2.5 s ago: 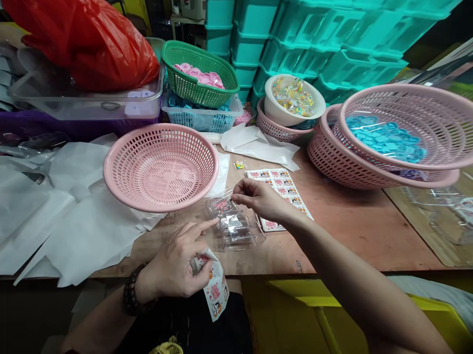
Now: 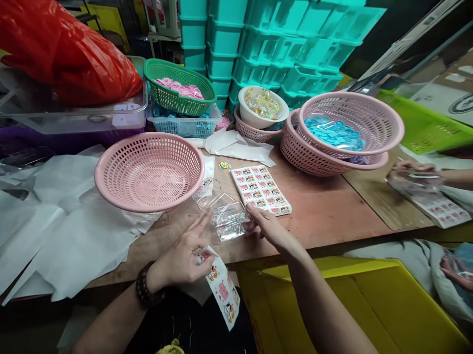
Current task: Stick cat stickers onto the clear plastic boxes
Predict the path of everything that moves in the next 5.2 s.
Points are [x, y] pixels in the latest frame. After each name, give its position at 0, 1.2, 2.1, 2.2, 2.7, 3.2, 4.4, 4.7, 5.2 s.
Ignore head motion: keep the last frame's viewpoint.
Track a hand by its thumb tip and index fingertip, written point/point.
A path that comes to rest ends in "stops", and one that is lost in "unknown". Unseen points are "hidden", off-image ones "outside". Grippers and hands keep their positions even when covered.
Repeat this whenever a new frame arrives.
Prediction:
white sticker backing sheet: [221, 287] [208, 266] [218, 311] [224, 332] [240, 290] [239, 285] [237, 292] [237, 320] [229, 296]
cat sticker: hidden hidden [222, 280] [226, 294] [245, 235] [241, 234] [241, 230] stops
cat sticker: hidden hidden hidden hidden hidden hidden hidden [232, 271] [229, 261]
left hand: [209, 256]/[204, 265] [190, 254]/[192, 251] [214, 283]/[211, 280] [216, 288]/[212, 286] [224, 285]/[229, 287] [223, 281]/[226, 283] [227, 269]/[225, 260] [225, 262]/[222, 270] [226, 257]/[224, 257]
right hand: [244, 203]/[248, 222] [221, 282]/[226, 247] [239, 281]/[231, 280] [251, 296]/[241, 299] [243, 229]/[251, 231] [240, 228]/[246, 229] [243, 284]/[245, 261] [230, 269]/[238, 273] [234, 258]/[235, 259]

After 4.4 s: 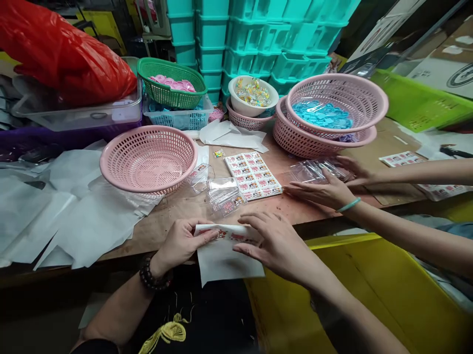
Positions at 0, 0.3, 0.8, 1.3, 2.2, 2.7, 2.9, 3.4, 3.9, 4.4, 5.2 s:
white sticker backing sheet: [228, 252] [226, 270] [219, 254] [221, 258] [177, 254] [189, 255] [188, 248] [189, 243] [190, 245] [192, 243] [195, 240]
cat sticker: hidden [222, 234] [220, 228] [226, 227] [220, 194] [224, 190] [224, 180] [220, 182] [219, 182] [217, 183] hidden
left hand: [218, 233]/[217, 229] [215, 226]/[215, 236] [216, 223]/[217, 227] [214, 233]/[214, 225] [212, 200]/[213, 204] [213, 197]/[216, 197] [209, 196]/[210, 189] [206, 197]/[208, 189] [209, 198]/[209, 179] [216, 200]/[218, 184] [214, 193]/[217, 182]
right hand: [232, 244]/[235, 228] [220, 231]/[227, 236] [223, 223]/[225, 226] [232, 232]/[230, 231] [230, 192]/[227, 187] [231, 186]/[235, 189] [228, 179]/[235, 179] [228, 182]/[229, 179] [226, 182]/[229, 178] [220, 182]/[229, 181] [239, 199]/[239, 188]

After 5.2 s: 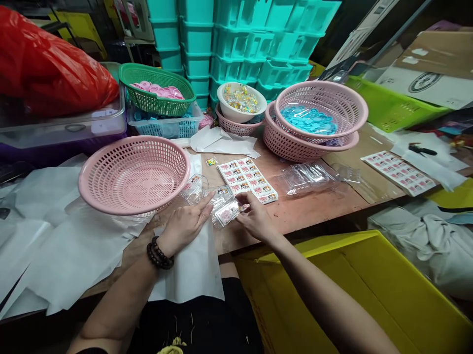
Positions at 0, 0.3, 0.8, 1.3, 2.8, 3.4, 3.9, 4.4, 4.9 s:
white sticker backing sheet: [192, 264] [184, 256] [197, 255] [192, 263] [193, 282] [205, 274] [200, 297] [205, 296] [198, 319]
clear plastic box: [223, 206] [225, 210] [230, 209] [226, 197] [223, 207] [215, 211] stops
cat sticker: hidden hidden hidden hidden hidden [232, 273] [228, 285] [224, 280] [211, 288]
left hand: [210, 208]/[213, 195] [211, 202]/[213, 196] [214, 202]/[210, 189] [214, 213]/[210, 202] [206, 216]/[199, 210] [193, 232]/[187, 238] [173, 251]/[184, 226] [203, 274]/[206, 277] [191, 293]/[189, 293]
right hand: [236, 212]/[235, 200] [232, 202]/[231, 200] [240, 205]/[238, 201] [244, 180]/[240, 175] [237, 207]/[241, 209] [231, 220]/[230, 212] [232, 277]/[218, 283] [218, 296]/[215, 272] [229, 281]/[225, 283]

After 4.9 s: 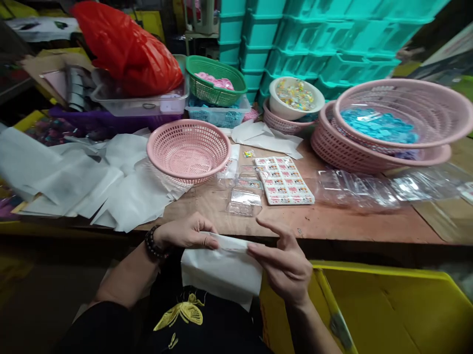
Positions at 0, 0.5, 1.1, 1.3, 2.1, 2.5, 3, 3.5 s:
white sticker backing sheet: [222, 267] [124, 180] [144, 185] stops
cat sticker: [238, 247] [259, 216] [247, 198] [243, 195] [241, 199] [241, 201] hidden hidden
left hand: [219, 247]/[216, 249] [112, 161]/[103, 162] [231, 204]/[230, 192] [227, 202]/[232, 192] [226, 206]/[234, 193] [227, 206]/[241, 196] [237, 206]/[236, 186] [229, 187]/[219, 173]
right hand: [256, 244]/[254, 242] [266, 227]/[266, 220] [253, 194]/[261, 200] [244, 191]/[255, 196] [244, 194]/[252, 201] [245, 199]/[250, 202] [264, 206]/[263, 204] [267, 187]/[262, 182]

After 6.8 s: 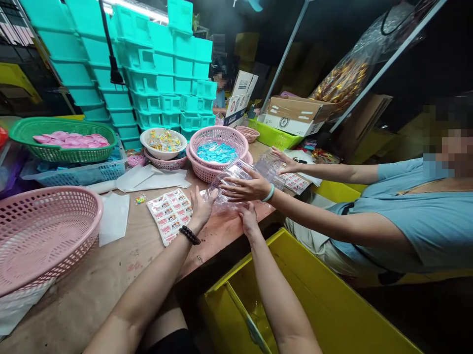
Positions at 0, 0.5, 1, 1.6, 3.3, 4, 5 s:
clear plastic box: [223, 193] [243, 177] hidden hidden hidden hidden hidden
clear plastic box: hidden hidden [237, 188] [205, 180] [125, 216] stops
clear plastic box: hidden hidden [268, 181] [265, 177] [274, 169] [75, 312] outside
left hand: [216, 190]/[197, 184] [246, 186]/[228, 160] [252, 182]/[235, 162] [221, 186]/[196, 162] [268, 175]/[262, 176] [55, 292]/[70, 290] outside
right hand: [239, 206]/[241, 202] [254, 194]/[255, 184] [252, 190]/[262, 183] [258, 197]/[274, 187] [286, 153]/[290, 157] [156, 252]/[180, 239] [26, 337]/[26, 341]

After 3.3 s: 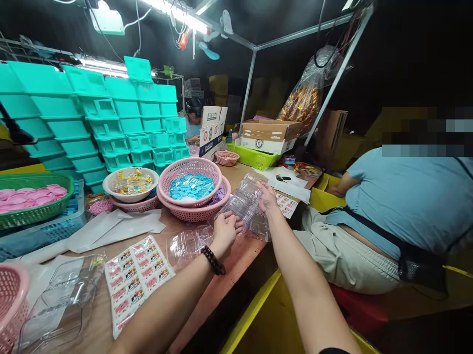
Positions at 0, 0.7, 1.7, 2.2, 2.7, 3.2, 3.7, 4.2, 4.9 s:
clear plastic box: [242, 203] hidden hidden hidden hidden hidden hidden hidden outside
cat sticker: hidden hidden hidden hidden hidden hidden hidden outside [90, 292]
left hand: [237, 211]/[233, 211] outside outside unknown
right hand: [255, 180]/[261, 183] outside/[123, 330] unknown

